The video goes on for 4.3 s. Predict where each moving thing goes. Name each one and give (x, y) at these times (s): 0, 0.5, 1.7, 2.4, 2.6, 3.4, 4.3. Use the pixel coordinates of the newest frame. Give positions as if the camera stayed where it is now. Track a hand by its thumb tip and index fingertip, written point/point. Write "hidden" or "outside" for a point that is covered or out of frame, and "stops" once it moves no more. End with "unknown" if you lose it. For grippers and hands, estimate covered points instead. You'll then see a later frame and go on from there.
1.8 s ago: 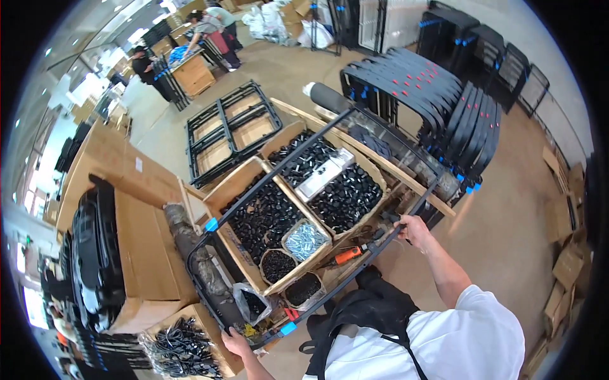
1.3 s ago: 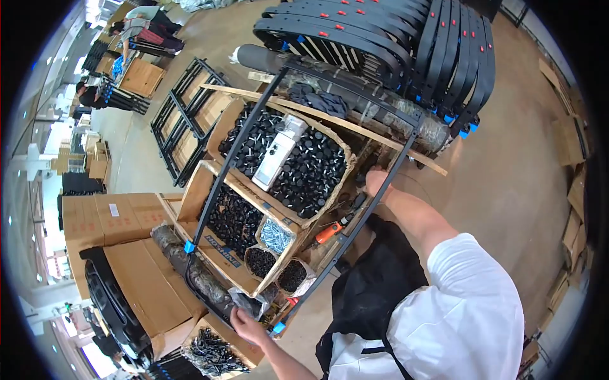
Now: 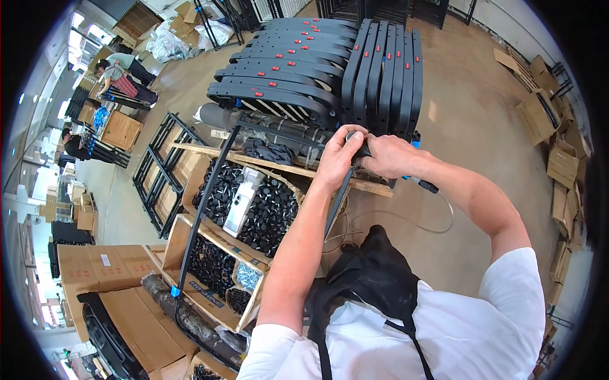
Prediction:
black pneumatic drill with air hose: (364, 149) (362, 150) (220, 104) (220, 105) (219, 107) (203, 119) (169, 215)
left hand: (362, 134)/(367, 132) (363, 134)/(370, 134) (213, 94)/(220, 94) (212, 95)/(219, 95) (211, 97)/(218, 97) (191, 108)/(201, 109) (158, 209)/(167, 207)
right hand: (363, 160)/(376, 150) (370, 170)/(377, 171) (223, 114)/(232, 113) (224, 115)/(235, 113) (225, 118)/(236, 116) (209, 131)/(215, 128) (176, 223)/(186, 219)

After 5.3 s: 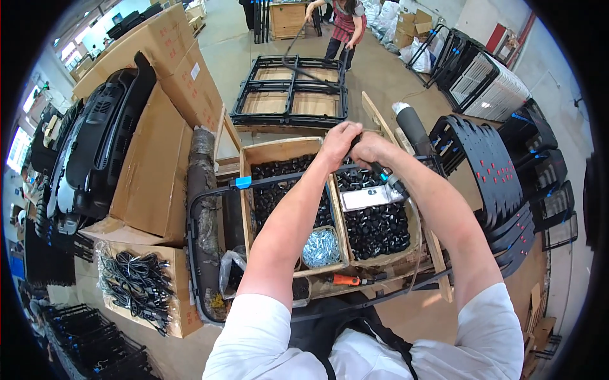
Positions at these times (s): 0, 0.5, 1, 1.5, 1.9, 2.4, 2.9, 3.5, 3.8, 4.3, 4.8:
black pneumatic drill with air hose: (356, 142) (396, 295) (392, 305) (386, 308) (395, 305) (336, 270) (255, 237) (256, 233) (255, 231) (255, 230) (252, 236)
left hand: (359, 125)/(363, 131) (409, 286)/(408, 284) (404, 297)/(403, 295) (396, 296)/(396, 294) (407, 298)/(407, 295) (322, 244)/(327, 249) (248, 219)/(247, 230) (250, 215)/(243, 224) (250, 213)/(241, 220) (252, 214)/(240, 220) (251, 219)/(239, 223)
right hand: (356, 158)/(359, 158) (394, 306)/(408, 306) (388, 319)/(400, 323) (383, 321)/(389, 325) (391, 316)/(393, 311) (339, 292)/(345, 258) (262, 251)/(258, 226) (260, 246)/(258, 218) (257, 244)/(257, 213) (257, 245)/(255, 226) (256, 248)/(253, 229)

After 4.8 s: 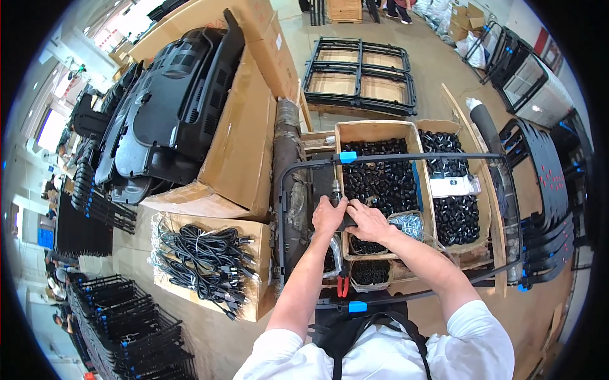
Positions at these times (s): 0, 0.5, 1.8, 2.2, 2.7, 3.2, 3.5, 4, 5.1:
black pneumatic drill with air hose: (344, 217) (357, 218) (359, 210) (357, 212) (360, 215) (368, 278) (360, 348) (347, 337) (347, 330)
left hand: (346, 199)/(328, 203) (356, 198)/(340, 205) (359, 192)/(340, 196) unknown
right hand: (349, 230)/(349, 210) (362, 229)/(365, 208) (364, 222)/(367, 197) (363, 224)/(361, 203) (366, 226)/(365, 210) (375, 295)/(377, 273) (365, 357)/(366, 340) (351, 349)/(355, 329) (349, 341)/(351, 328)

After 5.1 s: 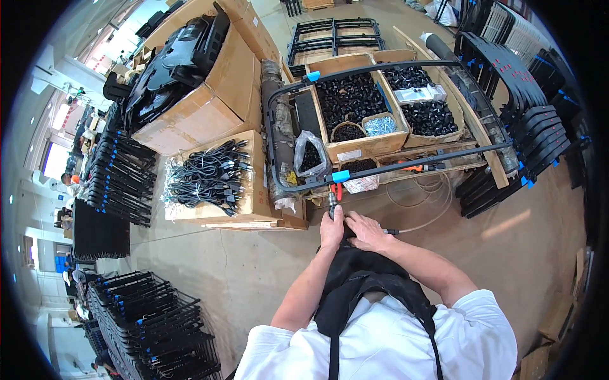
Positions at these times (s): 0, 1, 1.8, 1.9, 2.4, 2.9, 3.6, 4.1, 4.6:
black pneumatic drill with air hose: (346, 228) (356, 233) (357, 227) (357, 227) (357, 228) (357, 235) (454, 186) (461, 161) (463, 161)
left hand: (338, 206)/(336, 216) (349, 211)/(350, 222) (351, 205)/(347, 216) (350, 204)/(347, 215) (351, 207)/(348, 217) (353, 216)/(351, 224) (425, 137)/(423, 135) (402, 136)/(403, 133) (436, 84)/(435, 86)
right hand: (351, 240)/(349, 222) (365, 245)/(364, 224) (364, 240)/(365, 211) (363, 240)/(364, 209) (364, 240)/(360, 222) (365, 247)/(361, 229) (454, 195)/(462, 183) (464, 179)/(465, 171) (418, 128)/(418, 128)

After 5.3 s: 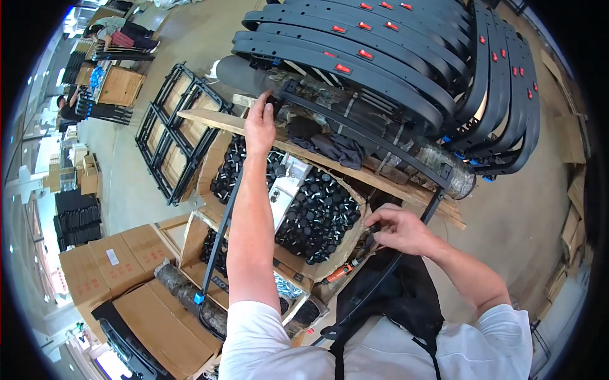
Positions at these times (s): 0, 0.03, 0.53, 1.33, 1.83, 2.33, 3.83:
black threaded foot knob: (375, 227) (382, 227) (451, 206) (432, 199) (433, 204) (423, 206) (412, 210)
left hand: (269, 103)/(270, 91) (270, 104)/(272, 91) (270, 98)/(270, 87) (276, 95)/(274, 85) (278, 93)/(277, 84) (275, 96)/(274, 87) (298, 214)/(298, 213)
right hand: (376, 237)/(365, 227) (383, 236)/(373, 225) (459, 206)/(457, 191) (442, 191)/(449, 178) (454, 212)/(471, 207) (455, 206)/(462, 197) (293, 101)/(276, 96)

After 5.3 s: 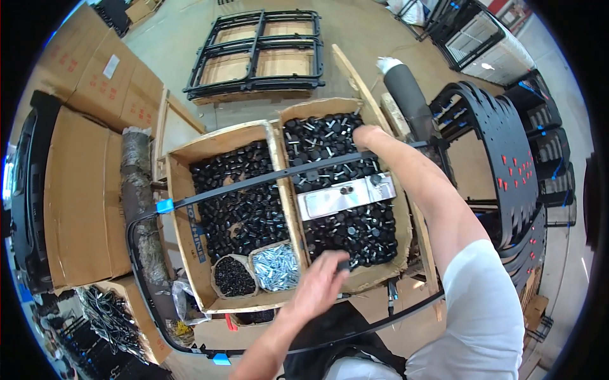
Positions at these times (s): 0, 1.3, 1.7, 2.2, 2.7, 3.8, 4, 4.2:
black threaded foot knob: (344, 265) (277, 324) (297, 333) (338, 337) (342, 329) (349, 324) stops
black threaded foot knob: hidden (277, 159) (286, 155) (290, 149) (287, 152) (287, 143) (285, 146) (291, 145)
left hand: (345, 273)/(344, 255) (280, 331)/(280, 315) (300, 340)/(299, 327) (340, 346)/(344, 336) (342, 338)/(344, 326) (353, 330)/(351, 321) (347, 331)/(344, 321) (346, 328)/(350, 323)
right hand: (362, 150)/(359, 144) (277, 163)/(289, 152) (273, 154)/(297, 147) (289, 141)/(285, 134) (280, 150)/(289, 133) (308, 154)/(309, 135) (309, 155)/(305, 140) (315, 149)/(312, 136)

